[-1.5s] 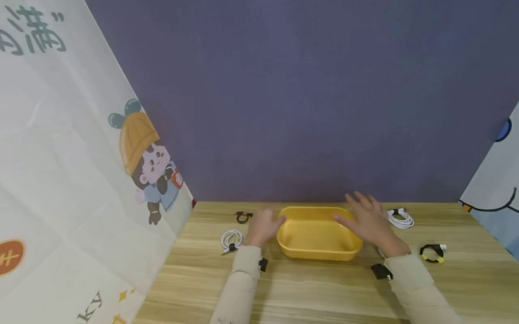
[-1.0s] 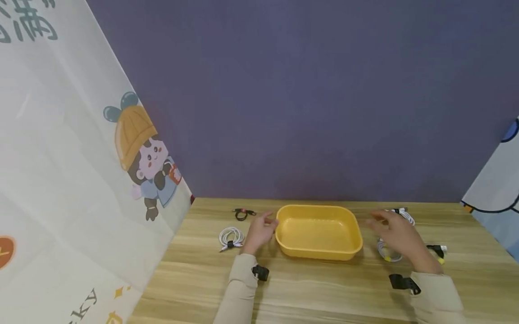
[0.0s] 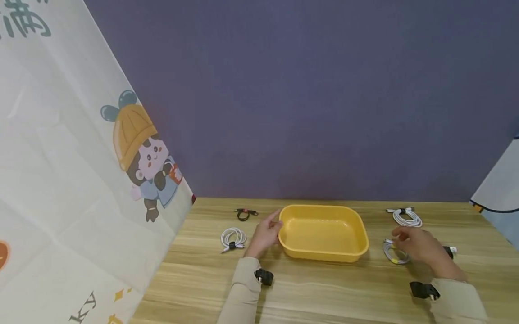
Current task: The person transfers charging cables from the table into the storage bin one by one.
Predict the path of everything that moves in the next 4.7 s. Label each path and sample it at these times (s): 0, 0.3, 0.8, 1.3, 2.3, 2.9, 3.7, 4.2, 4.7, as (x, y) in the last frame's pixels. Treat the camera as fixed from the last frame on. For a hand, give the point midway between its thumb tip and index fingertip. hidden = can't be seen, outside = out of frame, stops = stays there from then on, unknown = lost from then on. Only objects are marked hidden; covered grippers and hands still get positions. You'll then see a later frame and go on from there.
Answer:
gray cable with yellow ties: (396, 251) (396, 252) (396, 252) (394, 252) (389, 242) (385, 232) (377, 221) (370, 222) (365, 223)
right hand: (398, 240) (398, 244) (398, 247) (398, 247) (396, 238) (394, 228) (390, 217) (382, 217) (375, 218)

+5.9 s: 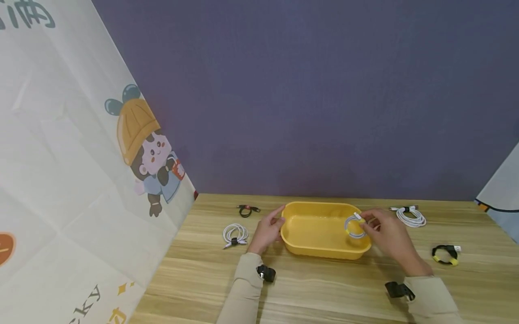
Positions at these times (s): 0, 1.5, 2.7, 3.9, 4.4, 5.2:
gray cable with yellow ties: (356, 226) (348, 235) (347, 235) (347, 236) (347, 237) (351, 237)
right hand: (365, 223) (355, 231) (353, 232) (354, 233) (356, 233) (351, 229)

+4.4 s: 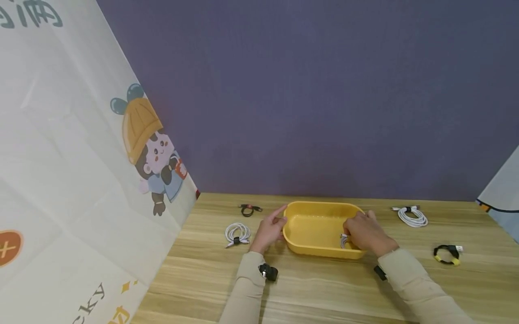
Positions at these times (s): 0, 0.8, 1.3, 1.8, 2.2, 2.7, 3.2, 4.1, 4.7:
white cable with black tie: (412, 216) (412, 216) (412, 216) (412, 216) (412, 216) (407, 211) (405, 213) (400, 217) (400, 219)
right hand: (356, 237) (351, 234) (373, 214) (395, 212) (406, 212) (410, 218) (412, 222) (408, 227) (408, 228)

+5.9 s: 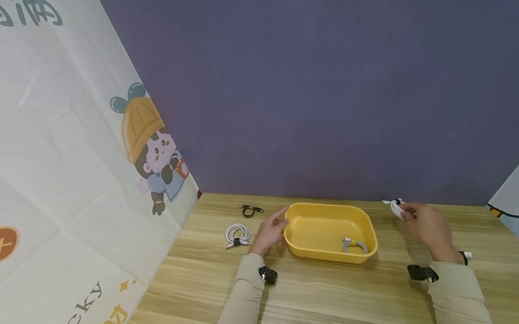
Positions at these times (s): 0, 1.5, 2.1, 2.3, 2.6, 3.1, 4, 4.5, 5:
white cable with black tie: (397, 208) (368, 205) (360, 207) (357, 208) (353, 212) (349, 214) (345, 220) (340, 225) (340, 227)
right hand: (407, 212) (376, 209) (370, 212) (366, 214) (361, 217) (357, 219) (353, 223) (347, 228) (348, 231)

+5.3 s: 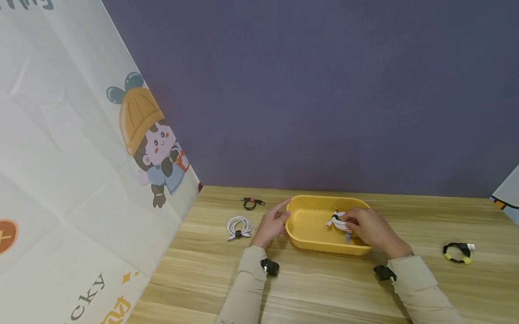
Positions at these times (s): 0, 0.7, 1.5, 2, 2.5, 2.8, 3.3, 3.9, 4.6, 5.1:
right hand: (348, 224) (342, 225) (340, 228) (343, 230) (343, 231) (345, 224) (362, 212) (370, 209) (396, 209) (416, 215)

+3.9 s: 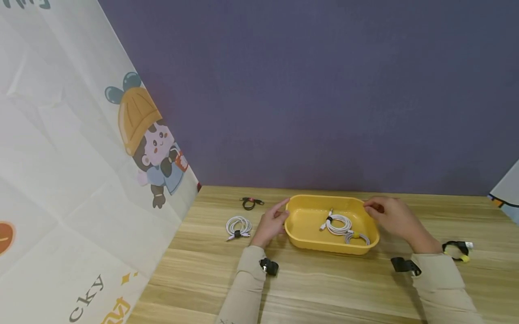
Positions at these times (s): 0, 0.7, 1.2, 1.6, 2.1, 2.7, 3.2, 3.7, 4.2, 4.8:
black cable with yellow ties: (457, 250) (457, 250) (457, 250) (457, 250) (457, 250) (450, 249) (431, 242) (423, 227) (421, 222) (415, 216)
right hand: (369, 209) (395, 208) (415, 214) (437, 226) (448, 237) (442, 240) (429, 238) (432, 233) (432, 224) (426, 213)

